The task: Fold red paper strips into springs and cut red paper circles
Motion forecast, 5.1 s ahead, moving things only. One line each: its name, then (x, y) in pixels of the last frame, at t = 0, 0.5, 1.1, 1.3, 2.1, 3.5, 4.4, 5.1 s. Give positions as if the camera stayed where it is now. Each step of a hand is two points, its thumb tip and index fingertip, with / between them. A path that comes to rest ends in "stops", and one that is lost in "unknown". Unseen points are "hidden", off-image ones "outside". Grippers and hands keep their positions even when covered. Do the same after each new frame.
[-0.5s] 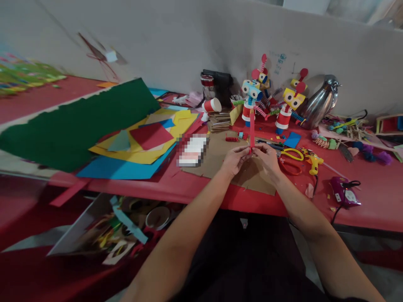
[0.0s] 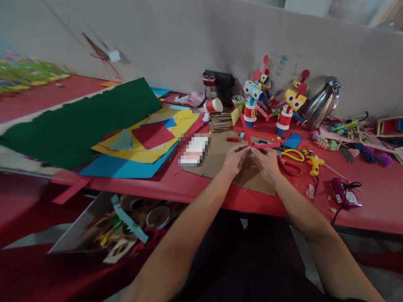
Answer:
right hand: (252, 149)/(251, 147) (255, 147)/(255, 148) (255, 148)/(253, 149) (250, 150)/(250, 149) (254, 148)/(255, 148) (251, 151)/(251, 150) (251, 149)/(252, 147) (270, 139)/(262, 145)

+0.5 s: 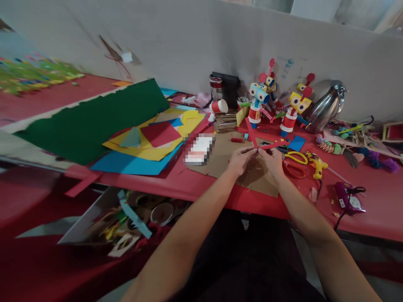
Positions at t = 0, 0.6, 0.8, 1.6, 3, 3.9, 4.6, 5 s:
left hand: (259, 150)/(255, 148) (258, 149)/(254, 149) (256, 148)/(251, 149) (257, 151)/(253, 149) (257, 151)/(252, 149) (257, 149)/(253, 147) (253, 147)/(247, 148) (249, 148)/(250, 144)
right hand: (259, 149)/(259, 149) (258, 149)/(257, 151) (254, 151)/(254, 150) (258, 149)/(258, 149) (255, 153)/(254, 151) (255, 151)/(255, 148) (274, 141)/(265, 146) (251, 154)/(253, 143)

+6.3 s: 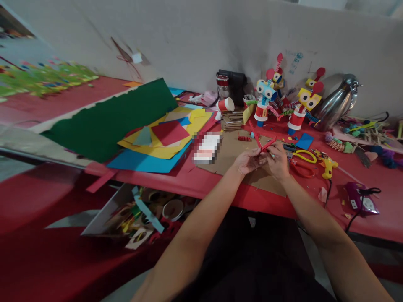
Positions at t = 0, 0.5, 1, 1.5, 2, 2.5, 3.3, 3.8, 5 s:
right hand: (262, 151)/(260, 151) (265, 148)/(262, 148) (266, 147)/(265, 147) (268, 146)/(267, 146) (265, 148)/(265, 148) (264, 148)/(263, 149) (265, 147)/(264, 145) (264, 149)/(263, 144) (264, 147)/(261, 148)

